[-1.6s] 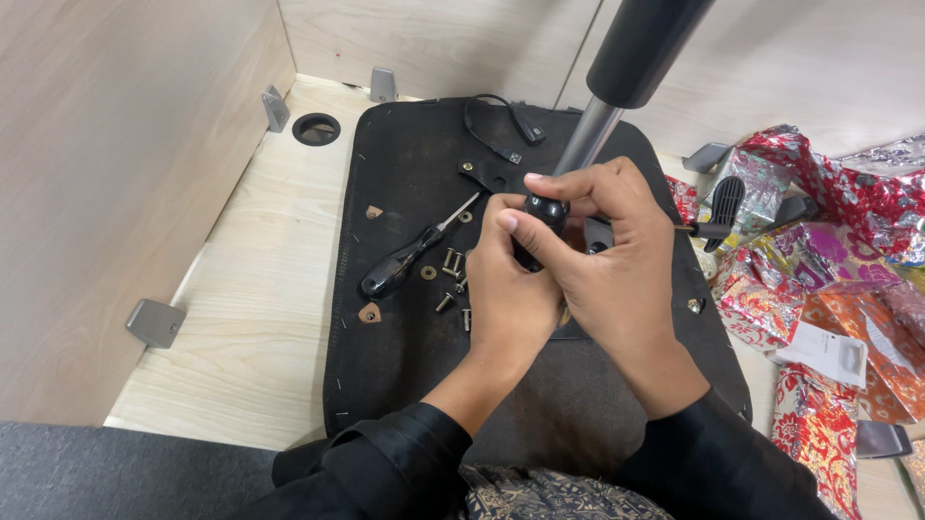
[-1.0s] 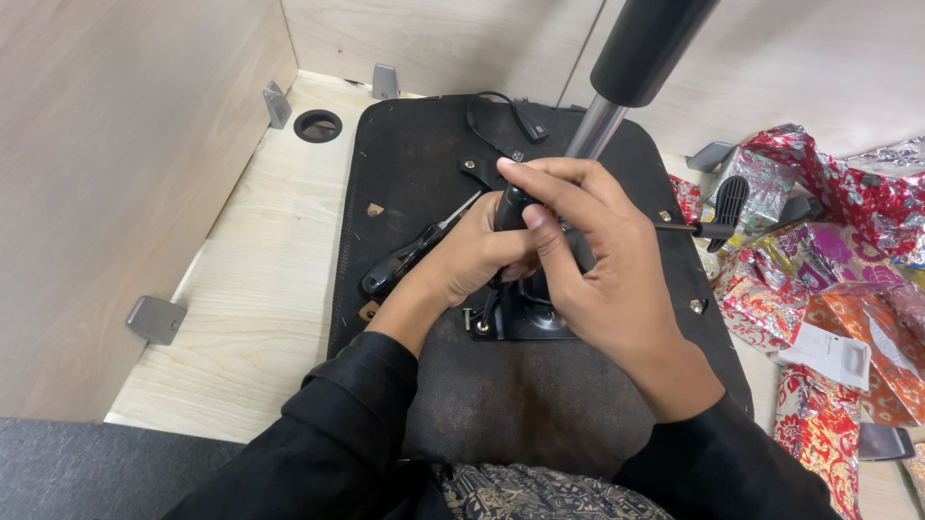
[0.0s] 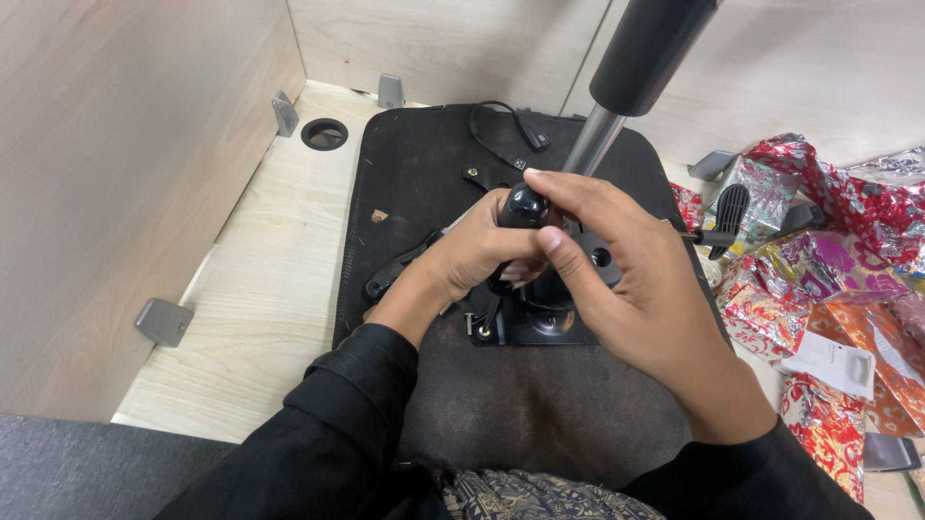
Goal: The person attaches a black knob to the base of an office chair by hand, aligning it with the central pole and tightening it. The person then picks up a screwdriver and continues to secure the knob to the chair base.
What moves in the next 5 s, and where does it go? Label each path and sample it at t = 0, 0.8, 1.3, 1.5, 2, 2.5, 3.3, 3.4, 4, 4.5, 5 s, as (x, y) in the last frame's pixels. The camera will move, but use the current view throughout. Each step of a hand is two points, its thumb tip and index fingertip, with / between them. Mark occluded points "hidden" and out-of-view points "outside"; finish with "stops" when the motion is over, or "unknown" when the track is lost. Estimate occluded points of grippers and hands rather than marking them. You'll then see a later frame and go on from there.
screwdriver with rounded black handle: (517, 227) (559, 235) (534, 235) (547, 242) (541, 237) (526, 232) (516, 239) (515, 241) (525, 237) (546, 231) (526, 237)
left hand: (550, 243)/(545, 249) (594, 247)/(571, 222) (579, 243)/(577, 228) (590, 253)/(553, 207) (592, 245)/(583, 229) (563, 241)/(564, 232) (565, 245)/(551, 251) (555, 252)/(541, 261) (573, 248)/(534, 225) (584, 250)/(578, 243) (568, 254)/(556, 258)
right hand: (546, 239)/(531, 178) (531, 228)/(554, 196) (555, 231)/(526, 194) (543, 221)/(547, 185) (546, 231)/(536, 158) (545, 228)/(518, 183) (519, 227)/(509, 186) (517, 234)/(503, 193) (513, 234)/(522, 185) (534, 228)/(530, 179) (545, 236)/(507, 184)

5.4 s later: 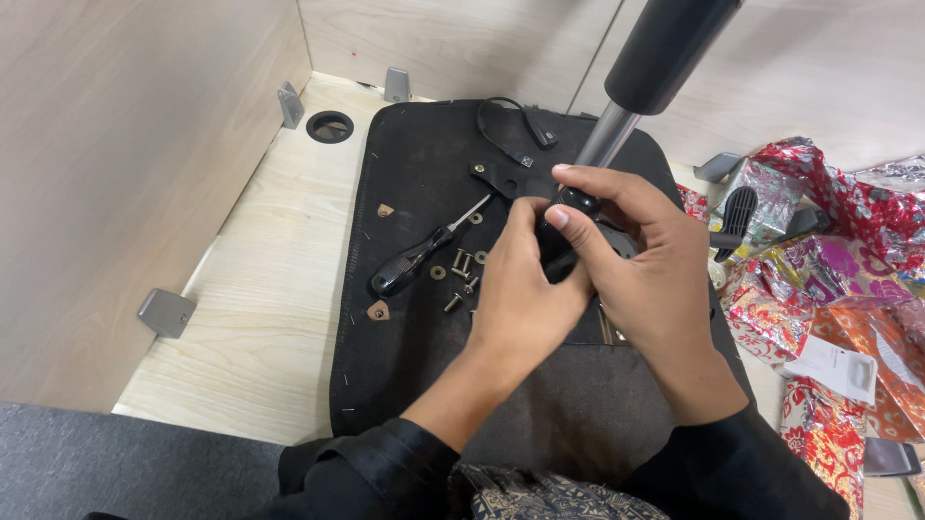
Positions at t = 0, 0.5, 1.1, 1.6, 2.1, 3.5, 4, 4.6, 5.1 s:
screwdriver with rounded black handle: (561, 234) (535, 236) (555, 227) (541, 233) (551, 232) (540, 233) (562, 239) (542, 233) (567, 234)
left hand: (601, 251)/(561, 221) (586, 233)/(572, 240) (595, 240)/(571, 224) (573, 259)/(562, 271) (608, 245)/(546, 199) (588, 252)/(578, 246) (603, 249)/(547, 202) (585, 253)/(573, 255) (607, 257)/(581, 227)
right hand: (552, 216)/(560, 171) (553, 225)/(534, 170) (530, 227)/(546, 183) (571, 208)/(554, 185) (559, 205)/(550, 175) (540, 237)/(525, 180) (548, 227)/(547, 182) (554, 236)/(539, 182) (535, 232)/(561, 195)

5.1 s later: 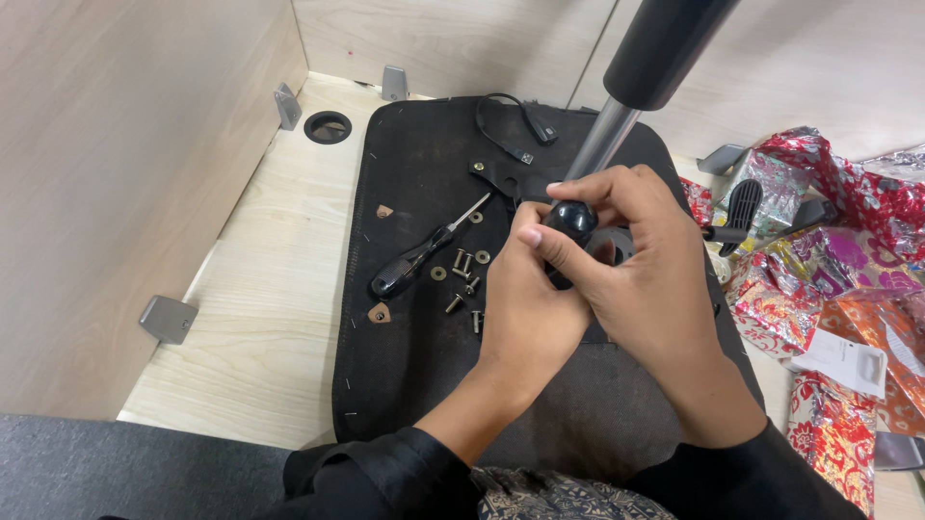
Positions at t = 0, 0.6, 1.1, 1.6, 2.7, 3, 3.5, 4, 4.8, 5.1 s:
screwdriver with rounded black handle: (565, 235) (535, 234) (576, 234) (534, 247) (561, 242) (571, 245) (543, 243) (570, 241) (614, 281) (580, 277)
left hand: (607, 258)/(580, 227) (564, 260)/(561, 255) (606, 255)/(596, 232) (571, 263)/(582, 247) (600, 255)/(572, 206) (611, 270)/(566, 215) (582, 263)/(576, 260) (610, 262)/(563, 215) (624, 312)/(612, 288) (615, 309)/(615, 276)
right hand: (533, 234)/(559, 196) (547, 234)/(536, 189) (536, 232)/(576, 201) (548, 248)/(525, 193) (570, 240)/(549, 190) (555, 253)/(558, 187) (571, 256)/(528, 204) (547, 247)/(560, 205) (563, 252)/(564, 223) (599, 275)/(551, 246)

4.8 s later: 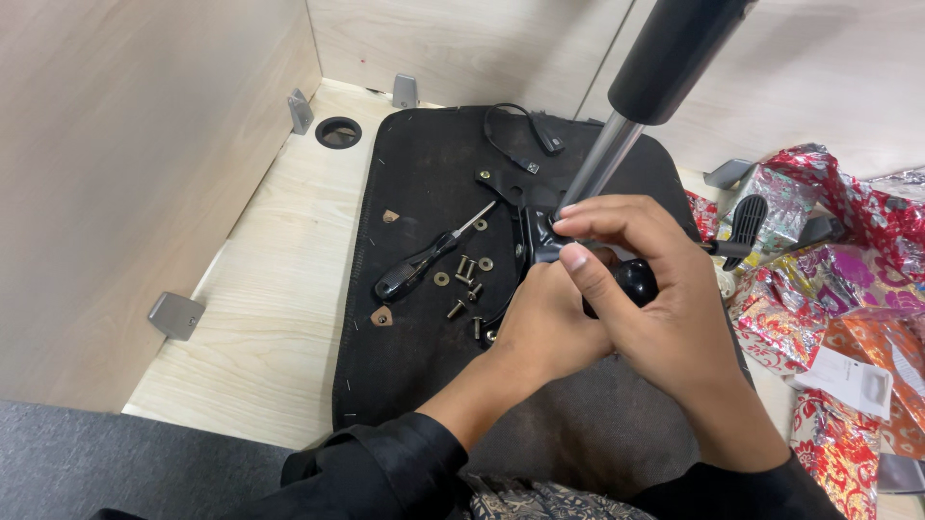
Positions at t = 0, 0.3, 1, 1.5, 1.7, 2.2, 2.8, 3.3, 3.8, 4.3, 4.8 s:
screwdriver with rounded black handle: (619, 286) (585, 281) (578, 244) (572, 242) (581, 241) (590, 254) (572, 244) (586, 241) (568, 242) (579, 235) (576, 247)
left hand: (628, 317)/(617, 294) (620, 314)/(621, 282) (612, 263)/(598, 238) (611, 254)/(596, 228) (617, 249)/(594, 218) (620, 287)/(610, 254) (606, 267)/(582, 235) (621, 257)/(614, 247) (587, 261)/(575, 228) (604, 253)/(594, 231) (616, 260)/(605, 224)
right hand: (569, 255)/(570, 227) (603, 279)/(557, 249) (564, 247)/(572, 187) (579, 230)/(574, 188) (559, 243)/(574, 202) (554, 253)/(553, 198) (580, 235)/(583, 190) (578, 232)/(573, 193) (564, 257)/(555, 203) (580, 234)/(582, 175) (588, 243)/(576, 183)

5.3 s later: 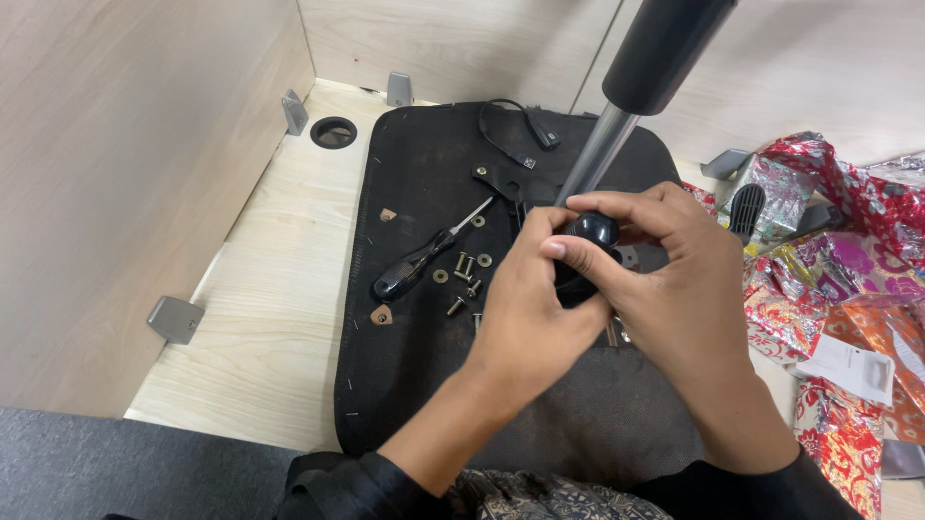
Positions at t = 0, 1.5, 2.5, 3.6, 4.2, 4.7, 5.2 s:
screwdriver with rounded black handle: (581, 250) (615, 274) (552, 235) (569, 228) (547, 238) (587, 241) (565, 239)
left hand: (619, 275)/(589, 217) (628, 265)/(613, 261) (605, 238)/(584, 233) (605, 253)/(575, 232) (592, 242)/(568, 230) (612, 267)/(573, 216) (614, 245)/(600, 243)
right hand: (555, 247)/(573, 200) (579, 244)/(556, 203) (566, 234)/(554, 173) (545, 231)/(563, 142) (574, 243)/(543, 178) (570, 224)/(591, 192) (567, 244)/(550, 176)

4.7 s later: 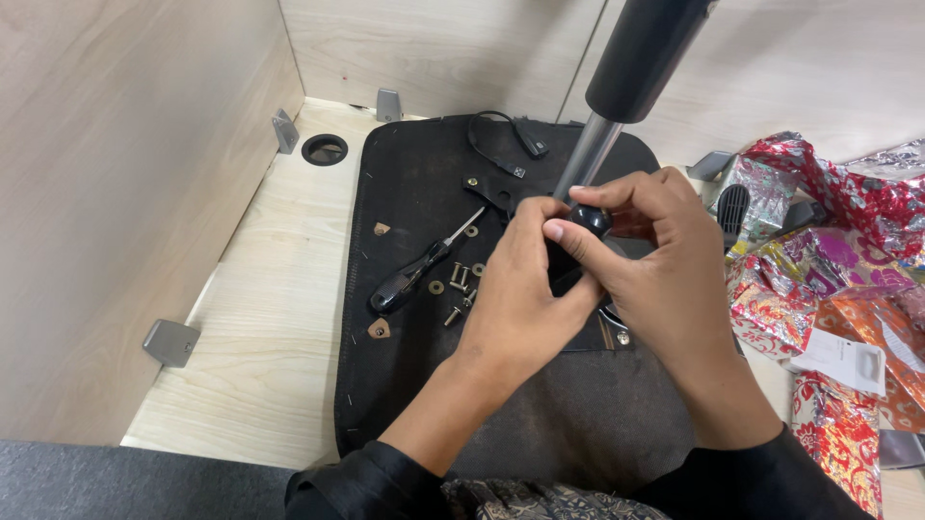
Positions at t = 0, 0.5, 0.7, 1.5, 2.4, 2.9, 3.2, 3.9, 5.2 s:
screwdriver with rounded black handle: (574, 244) (552, 243) (550, 251) (554, 250) (583, 277) (530, 267) (547, 250) (564, 257) (563, 260)
left hand: (599, 269)/(560, 220) (600, 247)/(587, 246) (606, 258)/(587, 255) (593, 262)/(580, 235) (603, 301)/(597, 263) (577, 283)/(550, 235) (602, 311)/(542, 238) (601, 274)/(552, 215) (599, 291)/(596, 285)
right hand: (557, 228)/(576, 196) (553, 248)/(534, 182) (572, 250)/(531, 204) (561, 261)/(537, 186) (536, 267)/(531, 227) (546, 264)/(521, 215) (537, 261)/(534, 188) (541, 251)/(545, 198) (543, 290)/(542, 195)

